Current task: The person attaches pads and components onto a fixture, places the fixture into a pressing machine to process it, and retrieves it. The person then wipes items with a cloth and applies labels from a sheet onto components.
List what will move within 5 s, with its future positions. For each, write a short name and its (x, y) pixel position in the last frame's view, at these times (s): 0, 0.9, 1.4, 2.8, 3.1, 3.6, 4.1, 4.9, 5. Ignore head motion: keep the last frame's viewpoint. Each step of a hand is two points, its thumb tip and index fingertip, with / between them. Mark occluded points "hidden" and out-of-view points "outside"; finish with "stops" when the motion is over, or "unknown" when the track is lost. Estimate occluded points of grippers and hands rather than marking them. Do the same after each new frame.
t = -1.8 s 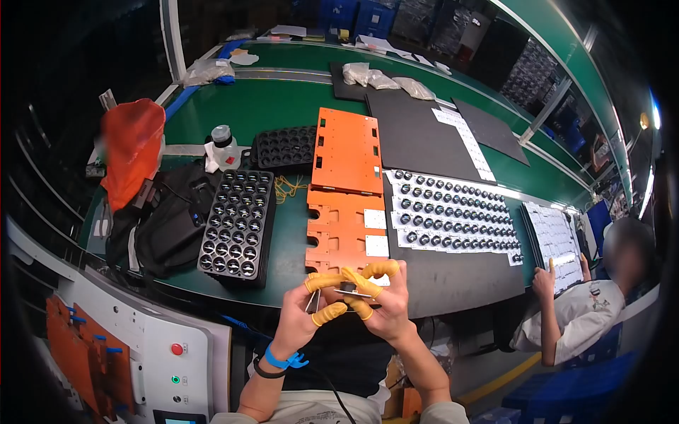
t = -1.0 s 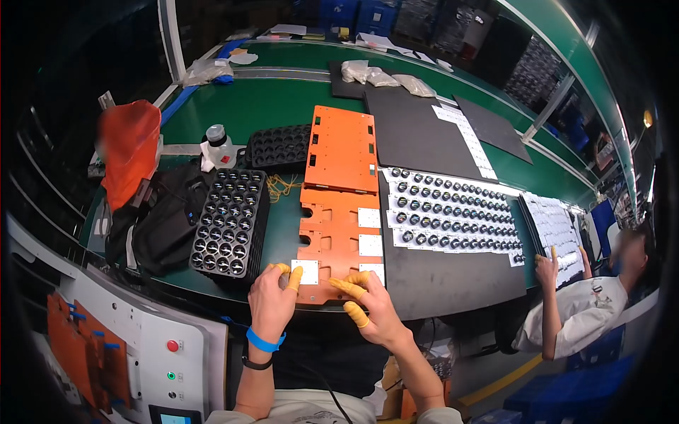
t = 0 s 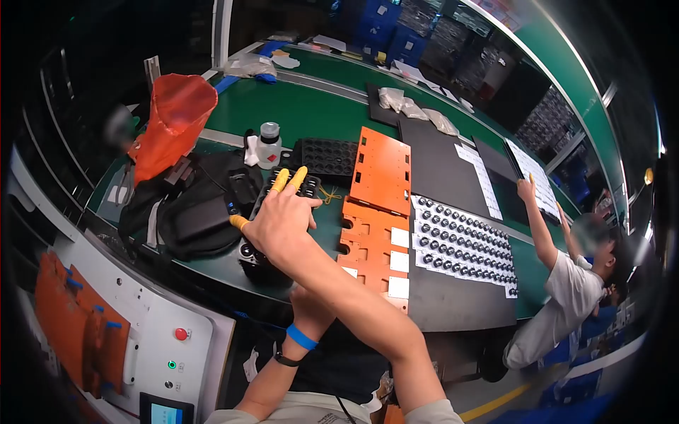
black perforated tray sheet: (282, 207) (320, 144) (358, 280) (291, 122) (307, 119) (333, 141) (334, 147) stops
left hand: (341, 285)/(332, 277) (331, 285)/(326, 274) (336, 309)/(342, 293) (246, 122)/(252, 134) (269, 130)/(277, 135) (309, 129)/(302, 139) (298, 138)/(291, 155) (296, 133)/(308, 155) (279, 162)/(302, 179)
right hand: (237, 223)/(287, 183) (322, 197)/(367, 126) (377, 323)/(366, 249) (418, 156)/(408, 159) (436, 158)/(426, 161) (445, 184)/(436, 184) (444, 181)/(437, 179) (415, 155)/(408, 157) (414, 155)/(406, 157)

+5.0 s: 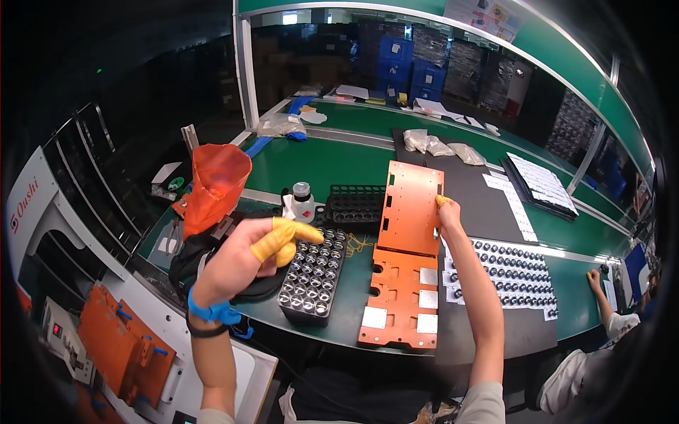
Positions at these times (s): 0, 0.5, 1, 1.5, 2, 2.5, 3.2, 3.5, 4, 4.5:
white square circuit board: hidden (321, 350) (372, 353) (353, 356) (349, 350) (344, 359) (372, 349) (372, 348) (392, 339) (393, 308)
white square circuit board: hidden hidden hidden hidden hidden hidden (347, 352) (348, 354) (368, 344) (371, 316)
small black lens: hidden hidden hidden hidden hidden (333, 304) (377, 347) (377, 348) (392, 334) (393, 320)
left hand: (292, 227)/(315, 237) (345, 354)/(364, 341) (379, 364)/(393, 340) (360, 375)/(366, 342) (356, 360)/(361, 336) (344, 358)/(359, 350) (380, 365)/(373, 333) (382, 366)/(373, 332) (397, 349)/(391, 330) (386, 308)/(379, 305)
right hand: (437, 195)/(430, 199) (440, 206)/(439, 205) (433, 228)/(438, 212) (339, 264)/(344, 259) (338, 315)/(342, 309) (330, 311)/(344, 303) (380, 357)/(378, 336) (379, 356)/(379, 339) (389, 346)/(399, 326) (408, 329)/(412, 314)

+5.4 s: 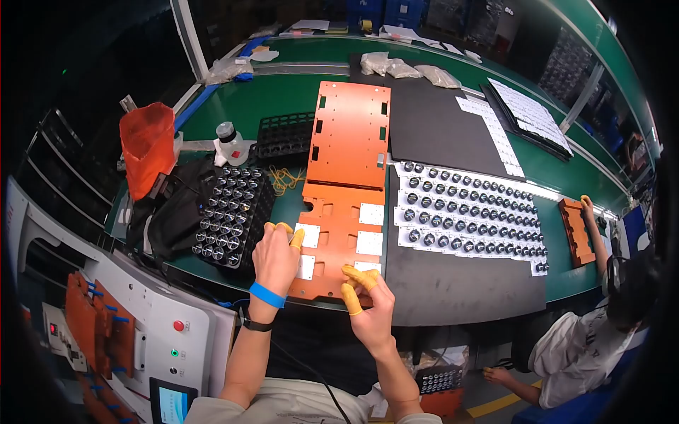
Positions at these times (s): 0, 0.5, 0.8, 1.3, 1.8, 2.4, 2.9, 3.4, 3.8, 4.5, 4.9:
white square circuit board: hidden hidden (279, 310) (241, 314) (241, 311) (238, 299) (261, 302) (265, 296) (327, 290) (312, 207) (311, 204)
small black lens: hidden hidden hidden (233, 243) (235, 242) (244, 301) (268, 301) (269, 293) (324, 283) hidden hidden
left hand: (296, 236)/(286, 237) (300, 243)/(292, 230) (296, 322)/(305, 289) (249, 336)/(251, 297) (251, 338)/(252, 293) (245, 326)/(241, 275) (281, 325)/(258, 279) (269, 318)/(270, 274) (317, 306)/(313, 269) (303, 206)/(292, 207) (299, 202)/(291, 204)
right hand: (343, 287)/(346, 269) (343, 284)/(345, 268) (312, 251)/(311, 237) (229, 253)/(247, 243) (234, 248)/(246, 237) (249, 315)/(242, 288) (269, 309)/(270, 293) (275, 311)/(269, 284) (316, 291)/(322, 272) (359, 284)/(376, 254) (358, 287)/(375, 258)

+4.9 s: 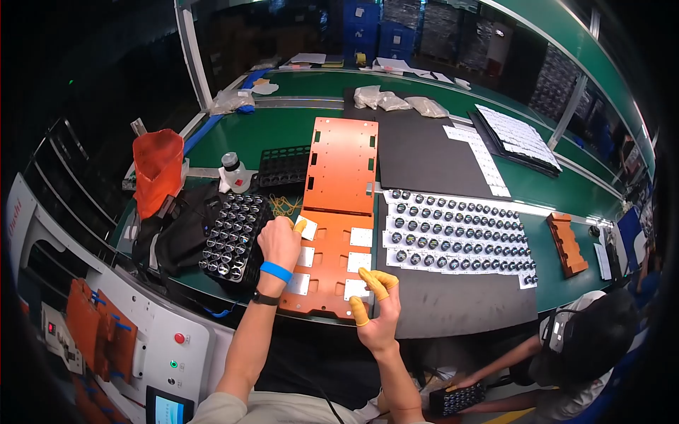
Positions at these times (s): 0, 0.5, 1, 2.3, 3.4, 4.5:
orange hinged fixture: (337, 213) (337, 213) (337, 213) (330, 259) (316, 277) hidden
left hand: (296, 226)/(289, 229) (296, 234)/(293, 236) (303, 235)/(290, 233) (277, 325)/(262, 298) (298, 330)/(275, 308) unknown
right hand: (347, 298)/(361, 272) (325, 298)/(335, 274) (342, 186)/(360, 155) (342, 316)/(340, 290) (359, 302)/(361, 285) unknown

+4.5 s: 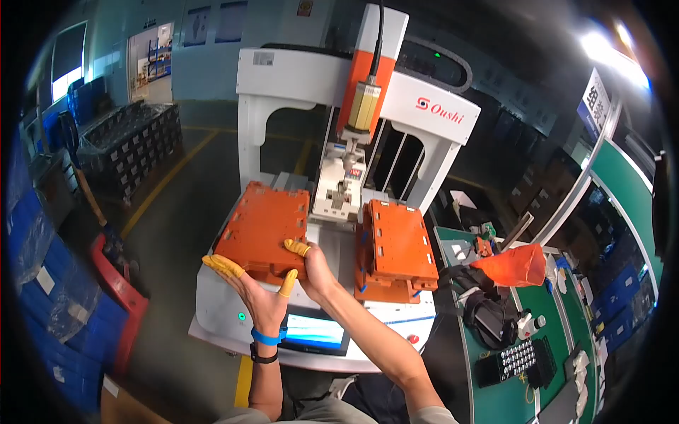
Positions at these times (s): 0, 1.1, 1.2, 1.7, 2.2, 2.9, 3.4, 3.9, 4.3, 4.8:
orange hinged fixture: (265, 228) (262, 215) (262, 219) (263, 212) stops
orange hinged fixture: (400, 244) (400, 244) (400, 244) (402, 244) (399, 244) (395, 276) (469, 335) outside (511, 416) (511, 412)
left hand: (295, 272)/(220, 257) (275, 249)/(220, 235) (273, 253)/(221, 239) (276, 317)/(248, 304) (276, 323)/(248, 312) (352, 298)/(358, 276) (405, 366)/(402, 335) (479, 418)/(487, 414) (488, 422)/(493, 406) (483, 419)/(490, 401)
right hand: (290, 243)/(280, 237) (319, 230)/(330, 218) (347, 241)/(357, 224) (402, 285)/(412, 264) (409, 282)/(411, 267) (385, 310)/(391, 299) (458, 404)/(466, 387) outside outside outside/(494, 422)

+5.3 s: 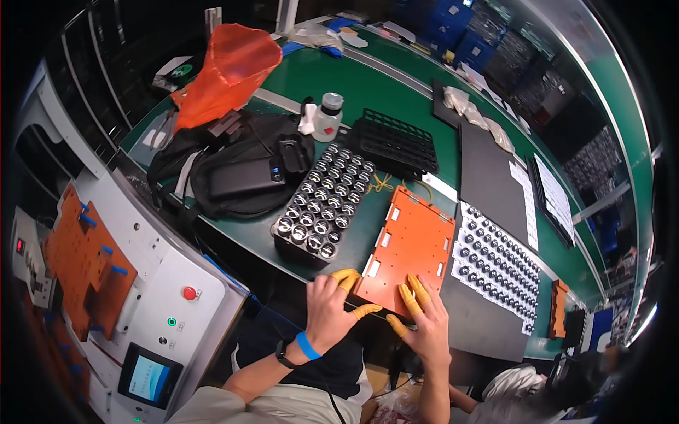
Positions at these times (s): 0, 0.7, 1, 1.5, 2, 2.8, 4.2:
black perforated tray sheet: (397, 138) (397, 138) (397, 138) (397, 138) (397, 138) (382, 136) (359, 124)
stack of black trays filled with lenses: (324, 202) (325, 204) (327, 202) (309, 194) stops
left hand: (377, 308)/(356, 278) (316, 279)/(266, 224) (322, 267)/(268, 222) (304, 259)/(252, 215) (305, 254)/(254, 215) stops
right hand: (393, 317)/(403, 288) (361, 223)/(352, 208) (372, 210)/(347, 195) (346, 200)/(325, 186) (440, 146)/(454, 147) (415, 154)/(411, 148) (330, 116)/(344, 86)

